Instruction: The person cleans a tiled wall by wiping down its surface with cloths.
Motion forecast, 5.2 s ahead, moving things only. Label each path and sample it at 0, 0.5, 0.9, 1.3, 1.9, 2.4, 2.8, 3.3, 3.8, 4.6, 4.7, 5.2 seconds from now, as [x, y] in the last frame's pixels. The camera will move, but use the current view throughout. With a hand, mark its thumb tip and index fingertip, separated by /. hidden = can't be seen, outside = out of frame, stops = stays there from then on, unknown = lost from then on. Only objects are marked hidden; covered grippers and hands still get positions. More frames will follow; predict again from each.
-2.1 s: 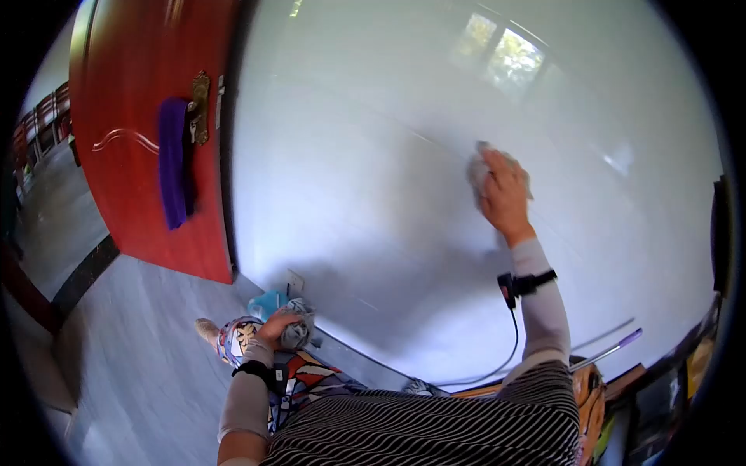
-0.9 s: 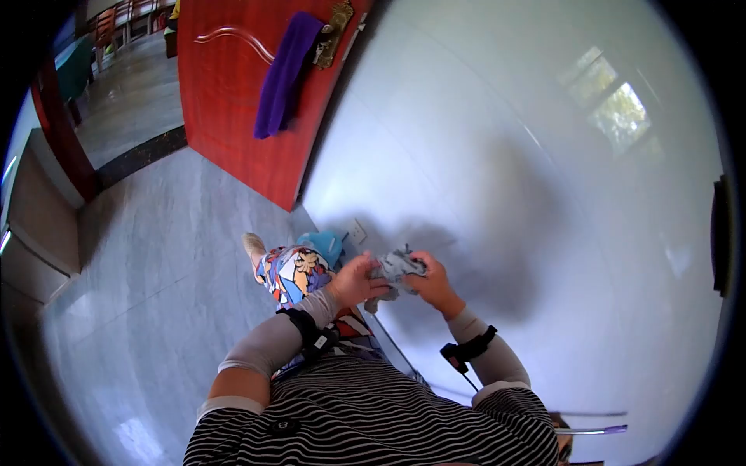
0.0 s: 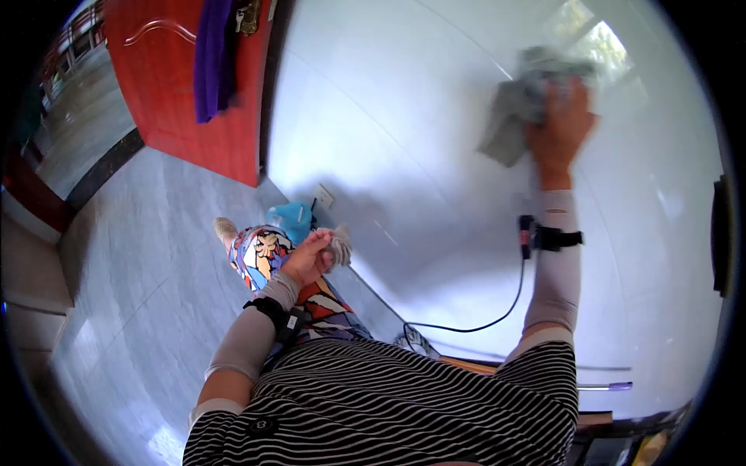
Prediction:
grey-green cloth with dark stripes: [525, 105] [448, 234] [644, 266] [573, 326] [592, 276] [494, 275] [455, 293] [356, 187] [398, 247] [359, 109] [373, 84] [418, 273]
right hand: [540, 114]/[549, 84] [464, 244]/[459, 236] [646, 283]/[661, 287] [586, 310]/[590, 320] [599, 275]/[608, 270] [517, 288]/[524, 280] [442, 294]/[447, 288] [342, 185]/[340, 187] [407, 238]/[397, 235] [369, 103]/[358, 109] [383, 65]/[366, 74] [425, 259]/[419, 261]

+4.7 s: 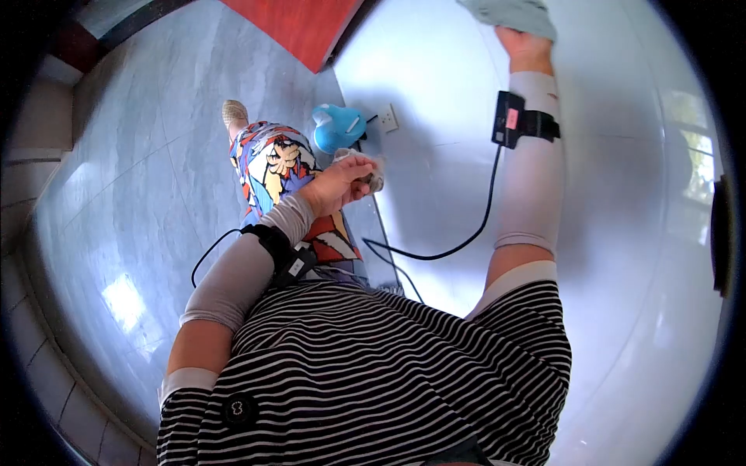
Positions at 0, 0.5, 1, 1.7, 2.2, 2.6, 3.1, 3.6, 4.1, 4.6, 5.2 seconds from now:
grey-green cloth with dark stripes: [511, 14] [449, 244] [419, 185] [403, 126] [412, 42] [410, 94] [446, 263] [540, 37] [705, 196] [480, 226] [649, 300]
small beige rag: [369, 174] [369, 175] [363, 171] [360, 160] [363, 159] [363, 160] [361, 167] [361, 175] [367, 184] [367, 183] [372, 188]
right hand: outside [463, 233]/[456, 232] [434, 171]/[422, 172] [410, 117]/[404, 112] [417, 44]/[413, 42] [420, 93]/[418, 88] [458, 252]/[451, 250] [569, 42]/[553, 25] unknown

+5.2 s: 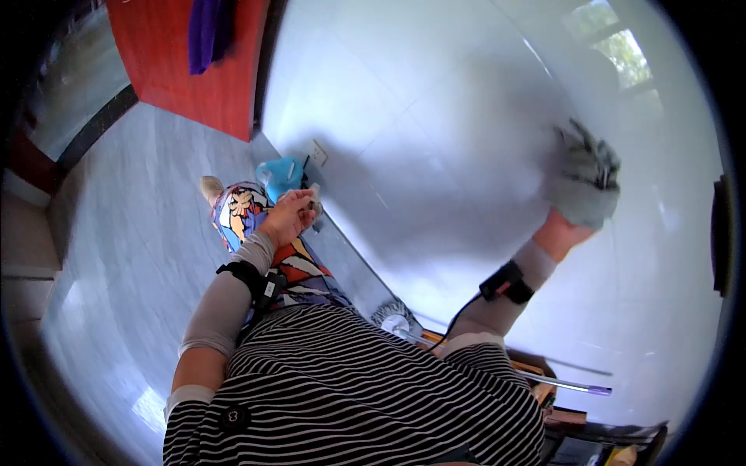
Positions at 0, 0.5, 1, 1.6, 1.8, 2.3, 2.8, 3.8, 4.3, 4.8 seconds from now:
grey-green cloth with dark stripes: [583, 181] [443, 196] [570, 249] [463, 204] [508, 248] [503, 193] [566, 260] [570, 175] [482, 231] [557, 110]
right hand: [602, 184]/[595, 157] [464, 185]/[450, 172] [588, 261]/[587, 235] [491, 195]/[474, 178] [529, 241]/[520, 223] [540, 202]/[527, 172] [580, 261]/[578, 237] [595, 186]/[583, 155] [504, 219]/[487, 206] [590, 120]/[575, 89]

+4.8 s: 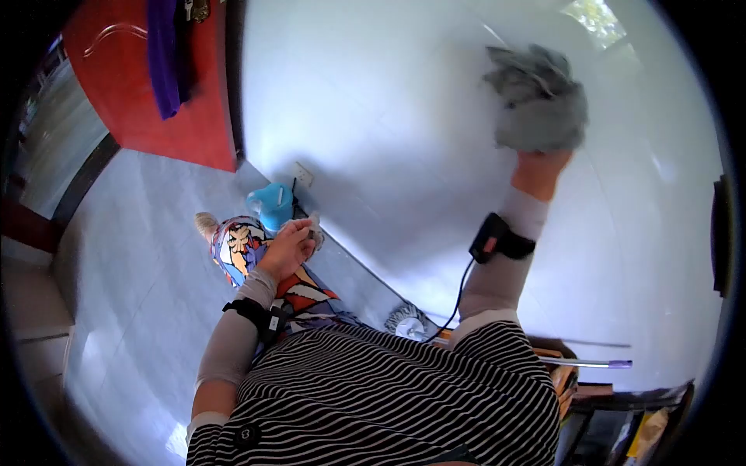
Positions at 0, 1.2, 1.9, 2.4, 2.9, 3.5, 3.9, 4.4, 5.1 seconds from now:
grey-green cloth with dark stripes: [539, 101] [392, 239] [469, 181] [439, 247] [473, 280] [447, 238] [474, 286] [497, 258] [454, 240]
right hand: [573, 107]/[553, 77] [403, 227]/[395, 223] [494, 186]/[481, 165] [461, 235]/[442, 225] [476, 282]/[480, 277] [445, 238]/[461, 241] [478, 295]/[484, 290] [486, 249]/[500, 250] [469, 247]/[469, 240]

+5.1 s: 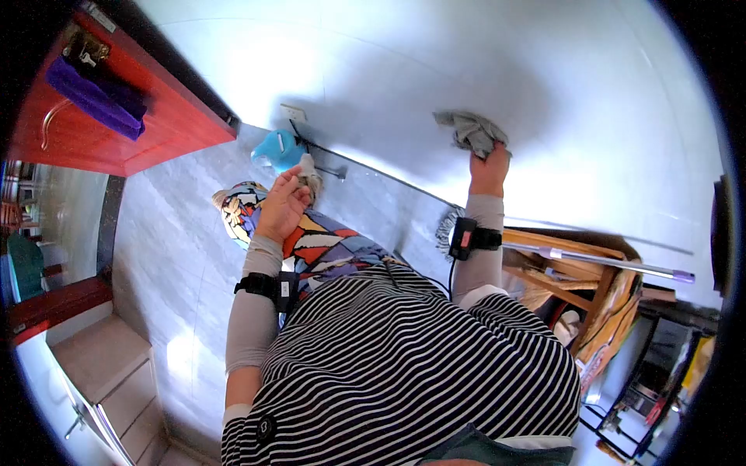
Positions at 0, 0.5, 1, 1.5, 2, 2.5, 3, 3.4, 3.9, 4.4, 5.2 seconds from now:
grey-green cloth with dark stripes: [473, 132] [362, 90] [480, 179] [474, 172] [379, 112] [546, 204] [431, 150] [298, 84] [468, 164] [444, 145] [429, 112]
right hand: [493, 137]/[491, 129] [386, 81]/[377, 76] [489, 184]/[492, 177] [475, 169]/[480, 164] [391, 124]/[394, 109] [538, 210]/[548, 207] [430, 146]/[425, 141] [307, 99]/[310, 85] [471, 160]/[468, 153] [440, 140]/[439, 132] [434, 125]/[440, 106]

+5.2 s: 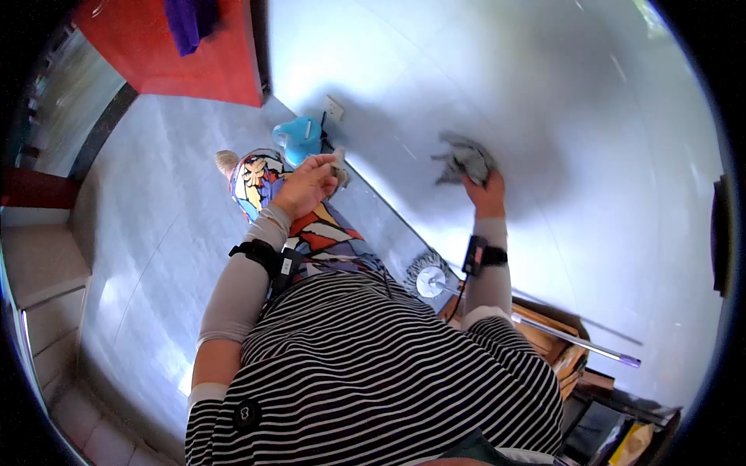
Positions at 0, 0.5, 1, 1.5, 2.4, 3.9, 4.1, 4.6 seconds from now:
grey-green cloth with dark stripes: [464, 160] [501, 209] [384, 66] [514, 200] [411, 141] [410, 91] [391, 69] [315, 164]
left hand: [328, 165]/[335, 159] [330, 163]/[337, 157] [326, 163]/[333, 158] [326, 165]/[333, 159] [328, 165]/[334, 159] [327, 164]/[332, 159] [318, 153]/[330, 153] [295, 150]/[331, 152]
right hand: [464, 171]/[474, 159] [509, 202]/[507, 195] [391, 72]/[392, 64] [533, 205]/[531, 194] [414, 141]/[412, 127] [426, 95]/[417, 84] [415, 65]/[400, 50] [317, 201]/[304, 176]

